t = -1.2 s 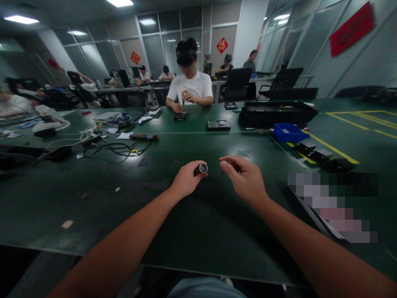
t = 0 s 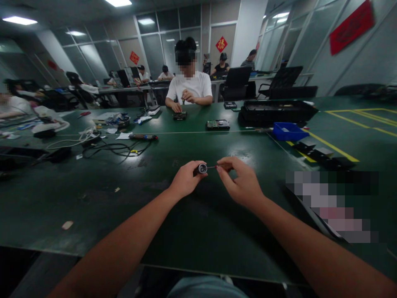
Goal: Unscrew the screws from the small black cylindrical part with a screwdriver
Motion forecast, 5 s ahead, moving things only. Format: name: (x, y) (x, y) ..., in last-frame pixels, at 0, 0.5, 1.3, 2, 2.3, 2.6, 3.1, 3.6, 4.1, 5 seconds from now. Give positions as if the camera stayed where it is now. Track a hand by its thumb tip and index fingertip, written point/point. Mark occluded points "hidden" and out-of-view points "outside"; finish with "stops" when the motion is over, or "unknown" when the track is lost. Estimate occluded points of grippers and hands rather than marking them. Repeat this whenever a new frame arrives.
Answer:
small red-handled screwdriver: (220, 166) (223, 163) (222, 168) (224, 164) (225, 163) (222, 165) (221, 169) (221, 166) (229, 162) (224, 164)
right hand: (220, 169)/(217, 166) (226, 158)/(222, 160) (219, 165)/(228, 173) (231, 155)/(226, 160) (231, 157)/(227, 159) (226, 160)/(222, 160) (216, 167)/(221, 170) (222, 164)/(220, 160) (238, 152)/(232, 156) (226, 159)/(225, 161)

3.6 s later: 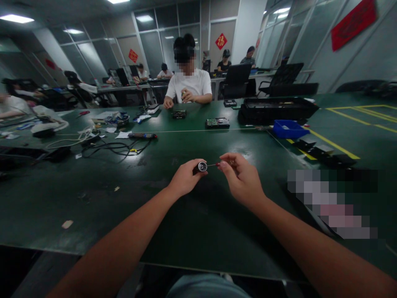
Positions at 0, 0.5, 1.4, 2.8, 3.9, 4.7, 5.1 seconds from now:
small red-handled screwdriver: (220, 164) (229, 160) (223, 162) (227, 160) (221, 167) (224, 162) (225, 160)
right hand: (222, 162)/(219, 158) (237, 150)/(232, 154) (225, 157)/(225, 159) (233, 150)/(230, 157) (222, 163)/(218, 167) (230, 153)/(227, 157) (233, 153)/(229, 156)

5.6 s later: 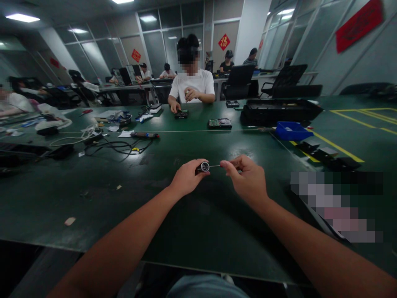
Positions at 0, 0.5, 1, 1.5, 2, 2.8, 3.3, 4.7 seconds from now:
right hand: (222, 161)/(227, 167) (230, 157)/(227, 157) (234, 153)/(230, 156) (223, 162)/(226, 166) (229, 157)/(225, 158) (231, 156)/(228, 158) (221, 162)/(231, 172) (229, 158)/(226, 159)

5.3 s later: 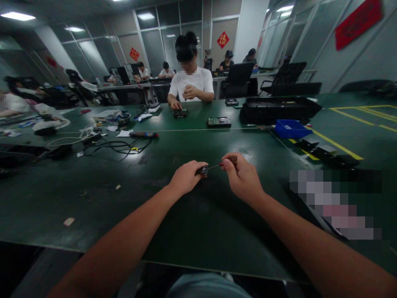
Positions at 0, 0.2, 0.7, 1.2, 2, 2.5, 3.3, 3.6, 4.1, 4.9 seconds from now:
small red-handled screwdriver: (223, 163) (222, 164) (225, 163) (222, 170) (222, 171) (221, 172) (224, 171) (222, 174) (221, 174) (225, 169)
small round metal insert: (204, 171) (204, 171) (210, 174) (210, 174) (213, 175) (208, 171) (209, 172) hidden hidden (210, 172)
left hand: (205, 175)/(209, 166) (205, 175)/(209, 166) (204, 174)/(207, 165) (204, 174)/(206, 164) (206, 172)/(207, 162) (212, 176)/(215, 167) (212, 177)/(216, 169) (208, 176)/(215, 169) (207, 176)/(216, 168) (212, 177)/(216, 167)
right hand: (224, 160)/(222, 160) (223, 161)/(221, 161) (227, 158)/(225, 159) (220, 171)/(217, 172) (217, 179)/(211, 179) (214, 171)/(207, 169) (213, 170)/(212, 169) (211, 174)/(211, 174) (212, 173)/(213, 174) (215, 169)/(216, 168)

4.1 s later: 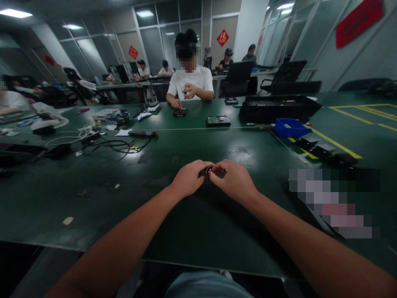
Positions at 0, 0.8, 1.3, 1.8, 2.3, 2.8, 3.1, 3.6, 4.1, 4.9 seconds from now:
black cylindrical part with silver rim: (205, 171) (206, 171) (205, 172) (199, 165) (199, 163) (199, 165) stops
small red-handled screwdriver: (220, 173) (224, 168) (224, 167) (226, 159) (219, 160) (222, 165) (219, 163) (222, 160) (225, 158) (220, 164)
small round metal insert: hidden (209, 171) (209, 172) (202, 164) (201, 163) (202, 164) stops
left hand: (206, 175)/(216, 167) (211, 176)/(216, 166) (212, 177)/(216, 166) (206, 170)/(207, 160) (205, 169)/(205, 159) (205, 170)/(206, 160) stops
right hand: (212, 172)/(213, 173) (214, 169)/(215, 167) (212, 167)/(218, 168) (221, 160)/(217, 158) (224, 160)/(221, 154) (218, 163)/(229, 171) (220, 165)/(217, 163) (228, 154)/(223, 155) (232, 152)/(227, 154) (220, 163)/(217, 162)

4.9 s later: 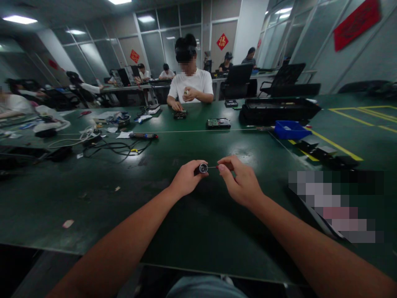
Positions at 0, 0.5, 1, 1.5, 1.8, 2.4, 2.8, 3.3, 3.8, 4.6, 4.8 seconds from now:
right hand: (220, 166)/(217, 165) (233, 153)/(228, 157) (232, 156)/(227, 157) (232, 156)/(227, 157) (220, 162)/(229, 173) (217, 168)/(222, 170) (218, 166)/(218, 169) (231, 153)/(228, 159) (231, 156)/(228, 156) (219, 167)/(217, 166) (222, 165)/(217, 162)

